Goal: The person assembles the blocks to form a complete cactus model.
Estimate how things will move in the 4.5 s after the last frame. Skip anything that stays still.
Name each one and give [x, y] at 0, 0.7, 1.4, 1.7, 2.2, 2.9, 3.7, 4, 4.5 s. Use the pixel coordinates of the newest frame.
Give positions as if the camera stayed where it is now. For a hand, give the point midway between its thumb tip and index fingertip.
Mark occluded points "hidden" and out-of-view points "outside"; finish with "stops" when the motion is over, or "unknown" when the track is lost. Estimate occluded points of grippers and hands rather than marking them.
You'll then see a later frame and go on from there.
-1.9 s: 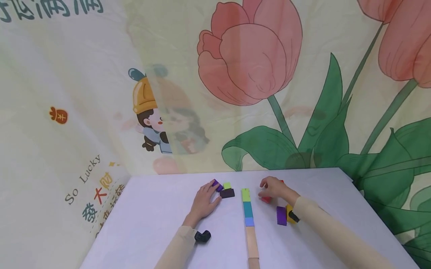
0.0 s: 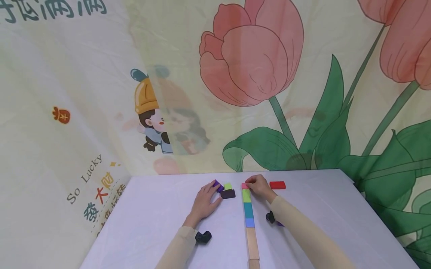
red rectangular block: [277, 185] [277, 185] [277, 185] [278, 185] [274, 185] [270, 231] [267, 242] stops
right hand: [245, 184] [246, 184] [269, 181] [281, 186] [277, 188] [271, 236] [269, 247] [268, 236] [281, 216]

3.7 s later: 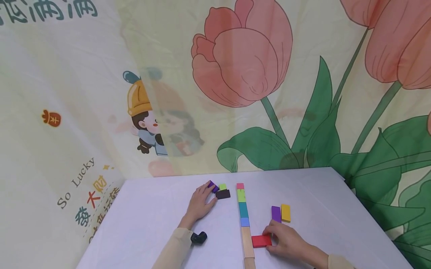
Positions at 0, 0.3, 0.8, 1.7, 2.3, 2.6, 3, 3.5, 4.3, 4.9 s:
bright purple rectangular block: [276, 214] [276, 214] [276, 214] [274, 215] [266, 224] stops
right hand: [263, 246] [263, 235] [275, 214] [273, 211] [266, 217] stops

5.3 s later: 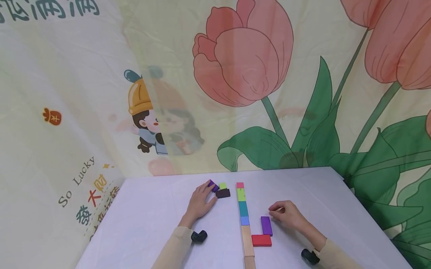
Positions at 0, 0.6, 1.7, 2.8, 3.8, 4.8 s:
yellow rectangular block: [287, 207] [286, 209] [267, 207] stops
right hand: [270, 214] [284, 208] [266, 203] [263, 205] [263, 215] [264, 218]

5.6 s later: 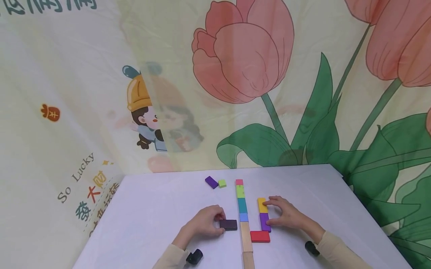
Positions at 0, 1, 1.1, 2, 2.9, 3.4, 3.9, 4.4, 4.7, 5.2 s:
dark purple rectangular block: [211, 182] [211, 182] [211, 182] [212, 182] [223, 209] stops
left hand: [223, 227] [227, 224] [228, 223] [210, 181] [221, 204] [224, 207] [226, 216] [228, 214] [228, 210] [219, 181]

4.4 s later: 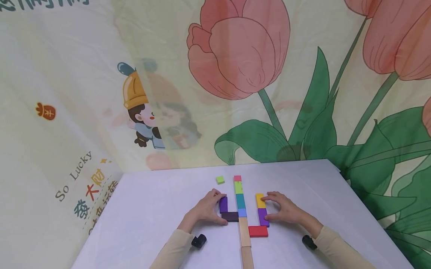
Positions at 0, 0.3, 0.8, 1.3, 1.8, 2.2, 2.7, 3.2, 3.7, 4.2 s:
small lime green block: [220, 179] [220, 179] [220, 179] [221, 182] [224, 192] stops
left hand: [226, 210] [226, 205] [218, 177] [220, 181] [222, 190] stops

